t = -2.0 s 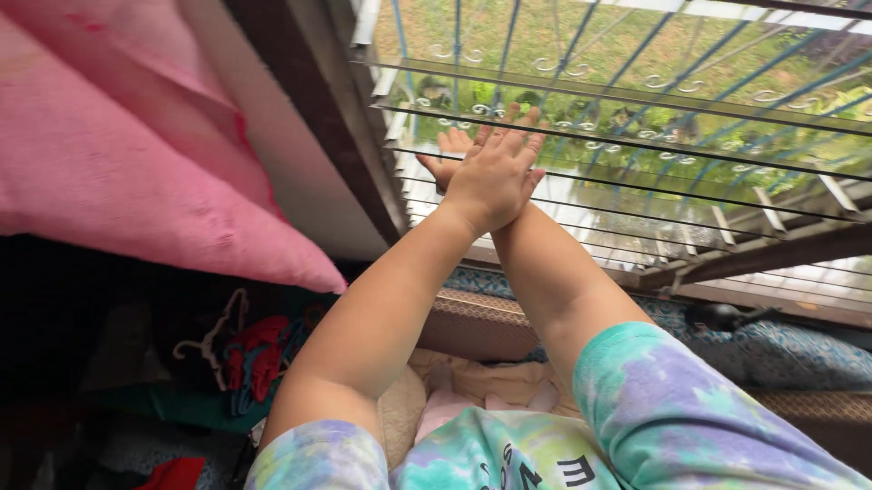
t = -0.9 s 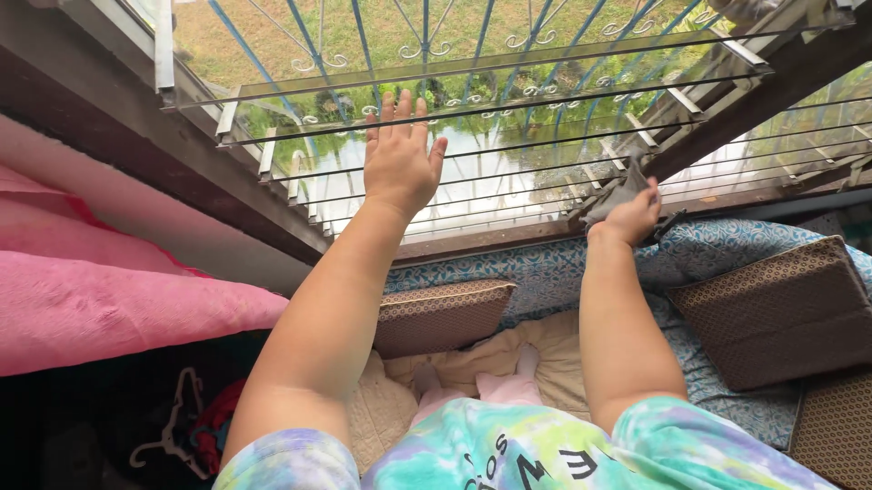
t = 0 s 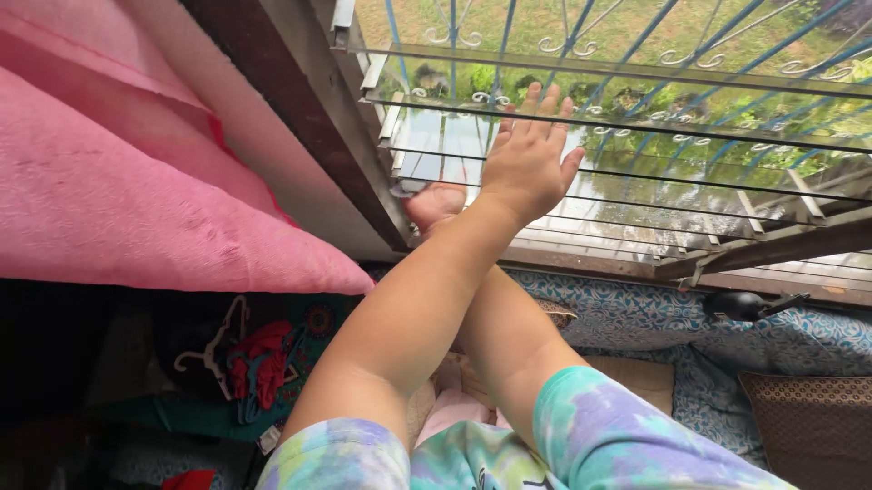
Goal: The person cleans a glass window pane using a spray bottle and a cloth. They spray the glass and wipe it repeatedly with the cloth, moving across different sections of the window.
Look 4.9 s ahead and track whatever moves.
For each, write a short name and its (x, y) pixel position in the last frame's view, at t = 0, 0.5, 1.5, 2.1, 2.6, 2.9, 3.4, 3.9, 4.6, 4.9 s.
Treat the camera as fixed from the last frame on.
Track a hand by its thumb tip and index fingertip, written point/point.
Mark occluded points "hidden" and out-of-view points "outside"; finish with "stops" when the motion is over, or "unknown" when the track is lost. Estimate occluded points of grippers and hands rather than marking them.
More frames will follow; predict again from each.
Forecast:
gray cloth: (429, 180) (534, 202) (760, 251) (716, 212) (717, 215) (718, 217) (718, 220) (513, 199) (597, 220) (637, 230)
left hand: (577, 152)/(564, 103) (585, 149)/(571, 100) (580, 153)/(566, 118) (579, 152)/(566, 105) (574, 239)/(576, 210) (548, 199)/(525, 193) (550, 204)/(519, 191) (476, 194)/(458, 168) (436, 197)/(426, 171) (506, 207)/(489, 179)
right hand: (515, 179)/(482, 151) (583, 178)/(558, 155) (809, 253)/(799, 225) (683, 214)/(711, 197) (588, 196)/(589, 188) (610, 207)/(611, 210) (699, 207)/(730, 185) (495, 181)/(492, 171) (441, 208)/(425, 179) (637, 216)/(639, 201)

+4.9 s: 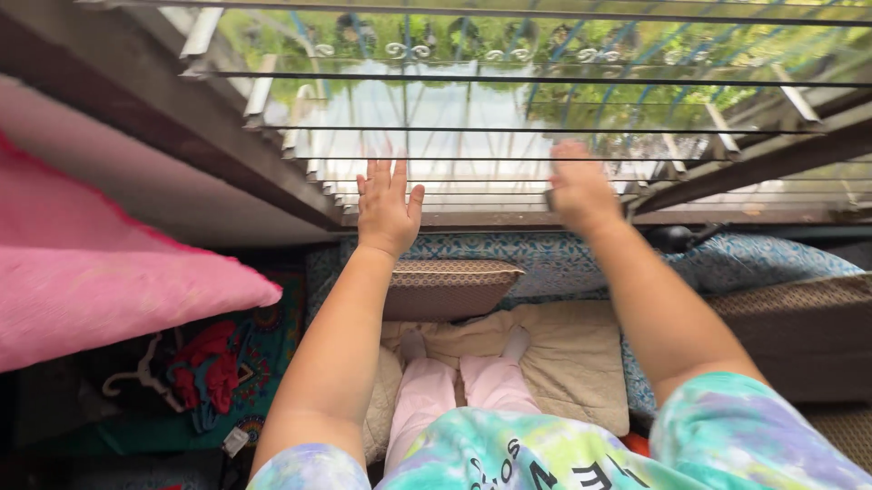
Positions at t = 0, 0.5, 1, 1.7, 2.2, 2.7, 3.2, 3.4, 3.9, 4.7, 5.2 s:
gray cloth: (556, 193) (580, 164) (500, 165) (373, 167) (622, 178) (624, 213) (660, 276) (652, 287) (649, 270) (584, 283) (536, 293)
black spray bottle: (674, 238) (674, 238) (674, 238) (674, 238) (674, 238) (674, 238) (674, 238) (674, 238) (680, 244) (610, 262) (557, 261)
left hand: (421, 188)/(401, 161) (439, 195)/(405, 161) (426, 200)/(397, 163) (341, 225)/(315, 189) (477, 209)/(465, 158) (517, 208)/(494, 151) (675, 278)/(645, 239) (647, 265)/(646, 264) (646, 244)/(648, 252) (614, 299)/(603, 225) (550, 288)/(558, 213)
right hand: (553, 179)/(555, 163) (562, 170)/(572, 150) (525, 149)/(550, 125) (367, 201)/(356, 161) (616, 163)/(624, 148) (632, 193)/(638, 170) (706, 262)/(670, 253) (716, 271)/(664, 264) (661, 245)/(707, 238) (600, 267)/(611, 233) (533, 281)/(561, 219)

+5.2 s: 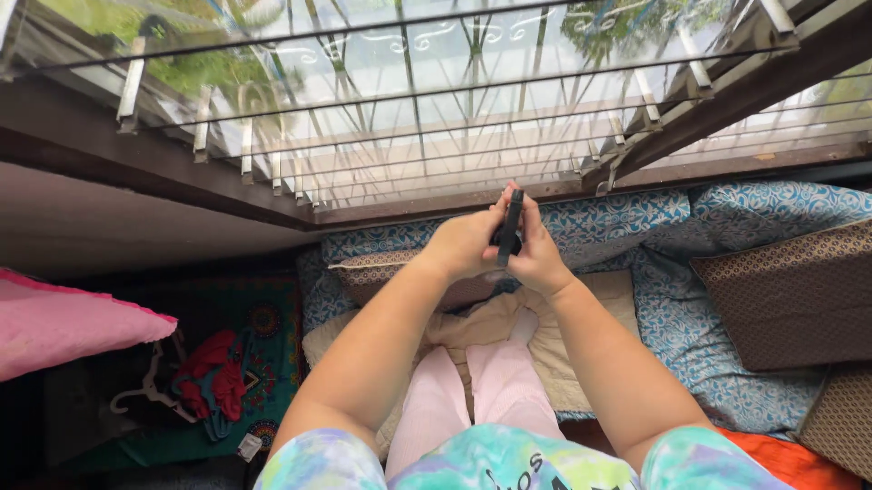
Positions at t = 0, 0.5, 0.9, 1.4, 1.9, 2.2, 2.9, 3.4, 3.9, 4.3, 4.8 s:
gray cloth: (493, 269) (464, 202) (471, 186) (466, 197) (328, 198) (276, 202) (414, 188) (474, 172) (458, 175) (411, 184) (337, 194)
black spray bottle: (508, 234) (523, 242) (547, 240) (526, 245) (417, 254) (368, 252) (533, 243) (560, 256) (538, 252) (480, 255) (386, 262)
left hand: (508, 263)/(508, 184) (456, 139)/(472, 164) (457, 132)/(464, 152) (462, 140)/(467, 163) (329, 186)/(331, 185) (276, 188)/(279, 191) (422, 183)/(420, 177) (481, 169)/(479, 159) (467, 170)/(465, 163) (417, 176)/(415, 170) (343, 187)/(339, 178)
right hand: (485, 257)/(510, 190) (524, 192)/(534, 178) (549, 184)/(551, 186) (518, 185)/(517, 190) (384, 204)/(392, 207) (327, 207)/(339, 208) (533, 180)/(532, 187) (569, 203)/(566, 205) (536, 201)/(536, 202) (461, 209)/(466, 206) (353, 230)/(357, 220)

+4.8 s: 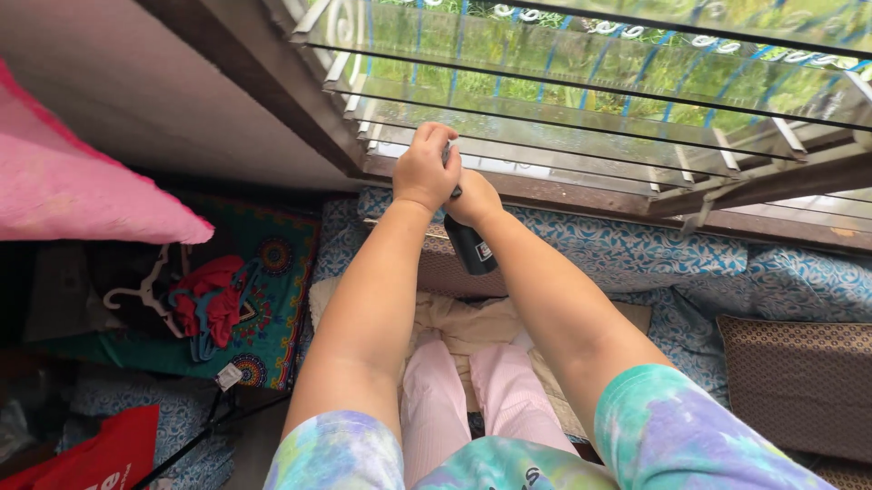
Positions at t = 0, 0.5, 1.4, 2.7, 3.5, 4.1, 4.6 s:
gray cloth: (446, 154) (415, 147) (509, 175) (682, 298) (689, 274) (694, 169) (591, 140)
black spray bottle: (470, 238) (484, 229) (551, 265) (726, 270) (730, 254) stops
left hand: (455, 148)/(453, 138) (424, 141)/(422, 131) (517, 170)/(520, 164) (698, 297)/(696, 284) (707, 267)/(728, 248) (553, 134)/(557, 115) (545, 95)/(538, 72)
right hand: (438, 196)/(442, 186) (467, 177)/(473, 173) (554, 212)/(560, 214) (726, 269)/(757, 269) (704, 275)/(686, 258) (686, 166)/(693, 155) (567, 155)/(569, 146)

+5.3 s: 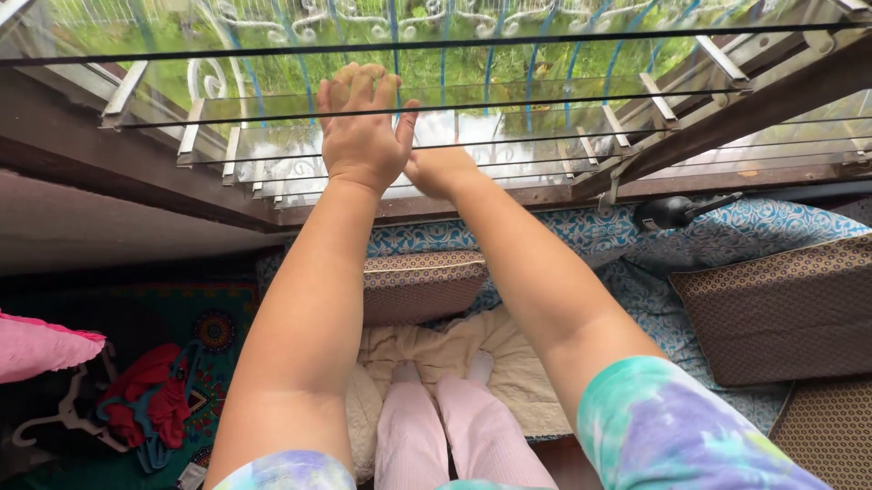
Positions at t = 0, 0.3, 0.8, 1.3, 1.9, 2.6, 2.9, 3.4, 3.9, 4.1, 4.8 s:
gray cloth: (572, 128) (601, 124) (603, 126) (498, 123) (370, 120) (364, 130) (361, 135) (356, 143) (496, 135) (332, 155) (420, 150)
left hand: (414, 107)/(395, 83) (416, 105)/(397, 84) (420, 113)/(401, 86) (411, 114)/(390, 85) (307, 130)/(295, 100) (246, 117)/(236, 97) (238, 106)/(238, 90) (250, 114)/(244, 98) (250, 116)/(230, 96) (247, 120)/(231, 97) (242, 118)/(225, 95)
right hand: (402, 162)/(407, 164) (551, 139)/(576, 117) (568, 131)/(592, 113) (319, 185)/(321, 118) (329, 148)/(326, 134) (450, 116)/(471, 113) (305, 123)/(333, 124) (354, 170)/(340, 146) (470, 140)/(471, 146) (315, 186)/(309, 162) (458, 149)/(428, 121)

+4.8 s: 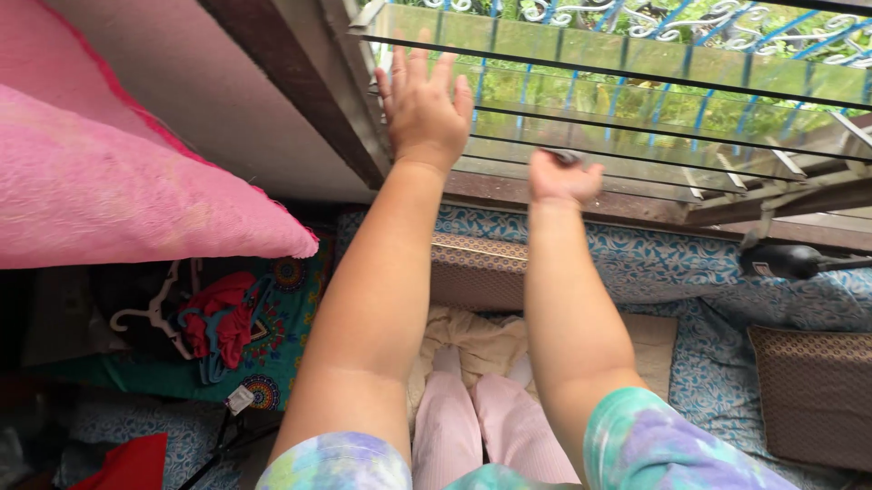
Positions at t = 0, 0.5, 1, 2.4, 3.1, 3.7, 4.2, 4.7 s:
gray cloth: (561, 152) (509, 136) (471, 152) (667, 155) (724, 200) (691, 171) (696, 154) hidden
left hand: (462, 81)/(450, 55) (461, 80)/(449, 50) (465, 81)/(452, 45) (609, 95)/(612, 59) (608, 97)/(613, 59) (609, 97)/(617, 52) (614, 94)/(618, 54) (622, 93)/(621, 55)
right hand: (601, 161)/(581, 127) (544, 135)/(513, 102) (508, 146)/(474, 137) (701, 164)/(691, 135) (748, 201)/(745, 182) (654, 181)/(665, 168) (670, 171)/(699, 156) (522, 121)/(524, 104)

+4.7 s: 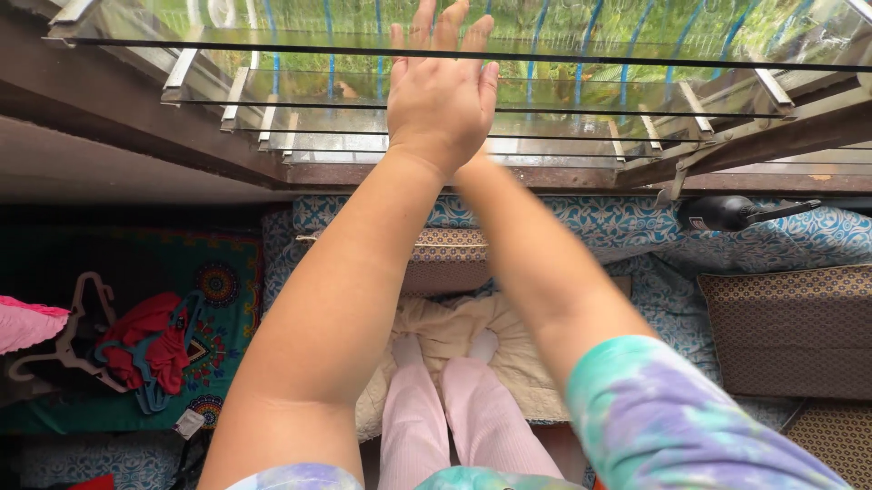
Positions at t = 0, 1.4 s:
left hand: (492, 67)/(485, 20) (339, 36)/(335, 10)
right hand: (419, 102)/(421, 80) (348, 130)/(356, 115)

